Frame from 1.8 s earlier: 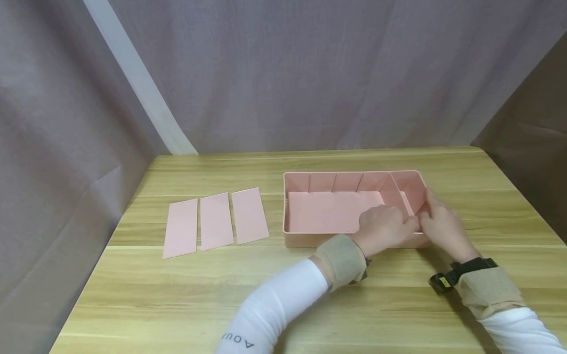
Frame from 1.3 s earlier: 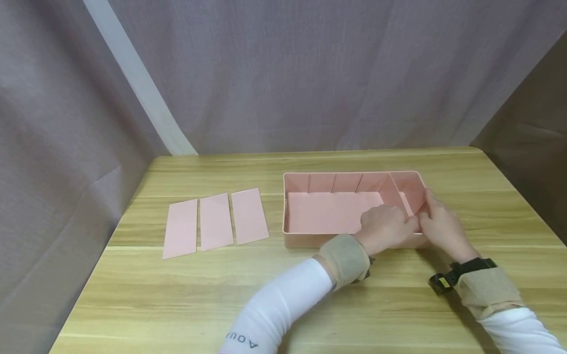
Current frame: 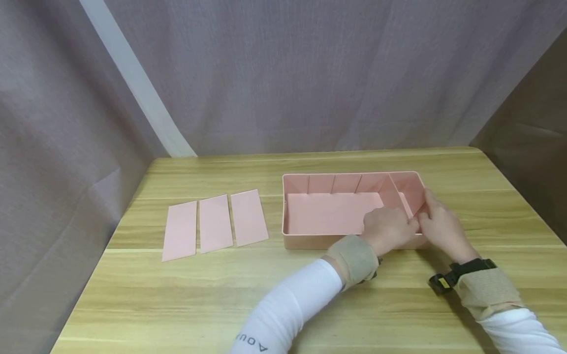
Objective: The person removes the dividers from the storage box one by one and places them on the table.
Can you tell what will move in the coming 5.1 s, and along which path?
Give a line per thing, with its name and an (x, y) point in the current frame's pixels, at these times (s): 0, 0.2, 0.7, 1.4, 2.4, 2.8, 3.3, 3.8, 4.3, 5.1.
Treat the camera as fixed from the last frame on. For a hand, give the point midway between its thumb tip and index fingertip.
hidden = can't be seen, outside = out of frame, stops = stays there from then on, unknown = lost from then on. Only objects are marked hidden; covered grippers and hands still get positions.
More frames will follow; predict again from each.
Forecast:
pink plastic divider: (395, 199) (395, 199) (395, 198) (395, 199) (396, 197) (397, 197) (396, 193) (398, 188) (397, 187) (400, 183)
left hand: (417, 224) (417, 225) (420, 226) (420, 226) (418, 225) (420, 224) (420, 222) (420, 219) (421, 218) (425, 213)

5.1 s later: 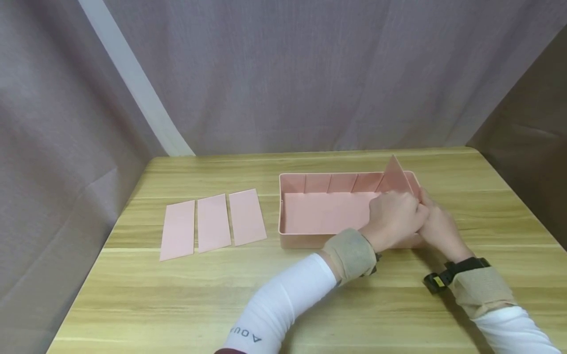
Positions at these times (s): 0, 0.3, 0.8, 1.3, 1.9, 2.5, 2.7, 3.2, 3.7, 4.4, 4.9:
pink plastic divider: (398, 183) (402, 180) (404, 178) (408, 178) (405, 175) (407, 175) (407, 175) (405, 175) (404, 173) (396, 172) (385, 173)
left hand: (422, 212) (423, 211) (424, 209) (425, 209) (421, 208) (420, 210) (420, 211) (419, 212) (415, 212) (406, 210) (395, 207)

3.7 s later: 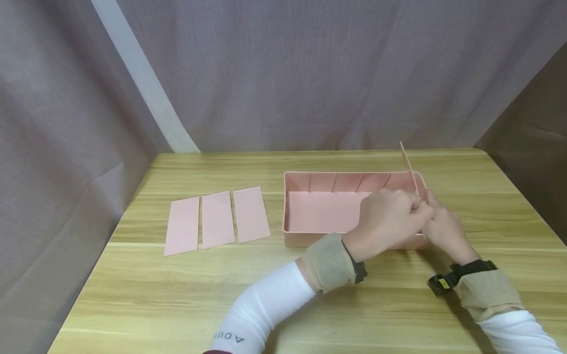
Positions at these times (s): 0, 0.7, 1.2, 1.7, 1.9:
pink plastic divider: (411, 173) (403, 172) (392, 173) (384, 173) (380, 174)
left hand: (422, 212) (412, 210) (401, 207) (393, 206) (389, 206)

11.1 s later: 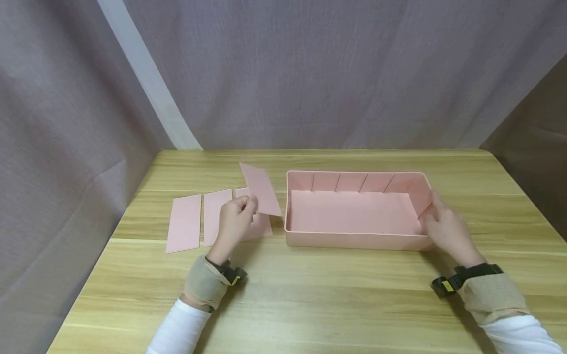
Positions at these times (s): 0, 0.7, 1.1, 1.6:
pink plastic divider: (261, 190) (265, 198) (268, 196) (271, 196)

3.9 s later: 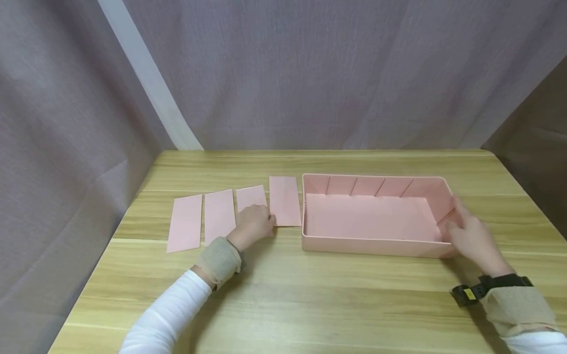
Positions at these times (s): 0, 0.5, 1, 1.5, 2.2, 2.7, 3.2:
left hand: (279, 223) (279, 222) (280, 223) (282, 223) (276, 235) (266, 237) unknown

